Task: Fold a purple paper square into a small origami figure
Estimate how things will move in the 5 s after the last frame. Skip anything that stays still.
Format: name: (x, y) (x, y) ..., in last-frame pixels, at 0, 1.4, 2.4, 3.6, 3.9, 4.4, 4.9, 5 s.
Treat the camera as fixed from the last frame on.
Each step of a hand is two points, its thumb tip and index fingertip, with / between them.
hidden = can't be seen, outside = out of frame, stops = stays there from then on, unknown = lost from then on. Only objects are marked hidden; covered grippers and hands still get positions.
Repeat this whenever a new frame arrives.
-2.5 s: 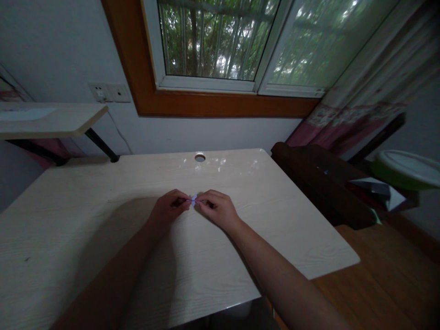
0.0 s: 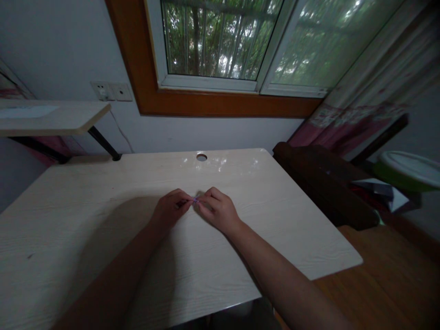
left hand: (190, 202)/(193, 202) (191, 203)/(196, 200) (188, 196)/(188, 196) (193, 200)/(192, 196) (193, 202)/(194, 201) (193, 201)/(192, 193) (195, 206)/(197, 197) (195, 205)/(197, 196)

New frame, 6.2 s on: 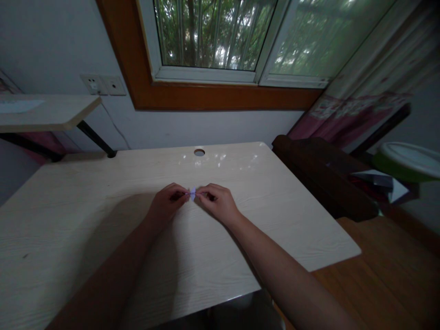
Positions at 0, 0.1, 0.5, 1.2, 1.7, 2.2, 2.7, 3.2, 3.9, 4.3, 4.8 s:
right hand: (199, 196)/(196, 195) (199, 196)/(195, 196) (197, 198)/(193, 196) (197, 197)/(194, 196) (196, 198)/(192, 197) (197, 196)/(194, 193) (198, 196)/(196, 195) (204, 189)/(202, 188) (201, 191)/(200, 191) (199, 194)/(197, 194) (198, 195)/(196, 194)

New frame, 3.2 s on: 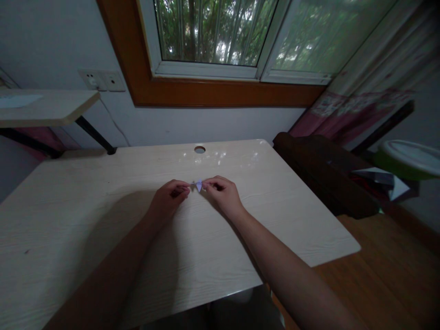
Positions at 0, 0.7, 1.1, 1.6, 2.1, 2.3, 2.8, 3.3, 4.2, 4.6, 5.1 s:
small purple origami figure: (199, 186) (197, 189) (195, 191) (193, 191) (191, 188) (191, 188) (201, 176) (204, 173) (208, 169) (208, 172) (197, 188)
left hand: (190, 191)/(190, 187) (190, 192)/(189, 191) (189, 193)/(189, 192) (189, 193)/(189, 192) (187, 190)/(187, 190) (187, 190)/(186, 190) (180, 185)/(179, 181) (179, 183)/(178, 181) (181, 185)/(181, 184) (183, 186)/(182, 184) (188, 194)/(191, 190)
right hand: (205, 186)/(203, 185) (202, 188)/(201, 188) (200, 191)/(198, 191) (199, 192)/(197, 191) (201, 190)/(199, 188) (201, 189)/(199, 189) (212, 180)/(209, 180) (214, 178)/(212, 178) (217, 175)/(215, 175) (217, 177)/(215, 177) (207, 187)/(205, 188)

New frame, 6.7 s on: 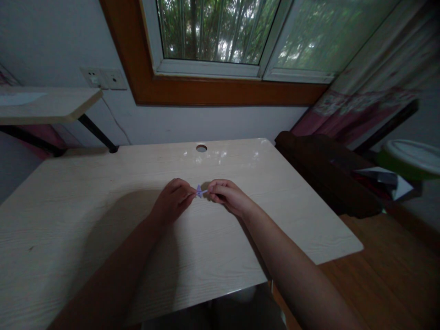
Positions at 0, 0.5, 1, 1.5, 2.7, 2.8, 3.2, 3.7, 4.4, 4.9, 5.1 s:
right hand: (209, 189)/(209, 193) (209, 189)/(208, 193) (209, 189)/(208, 193) (206, 188)/(205, 188) (201, 195)/(200, 195) stops

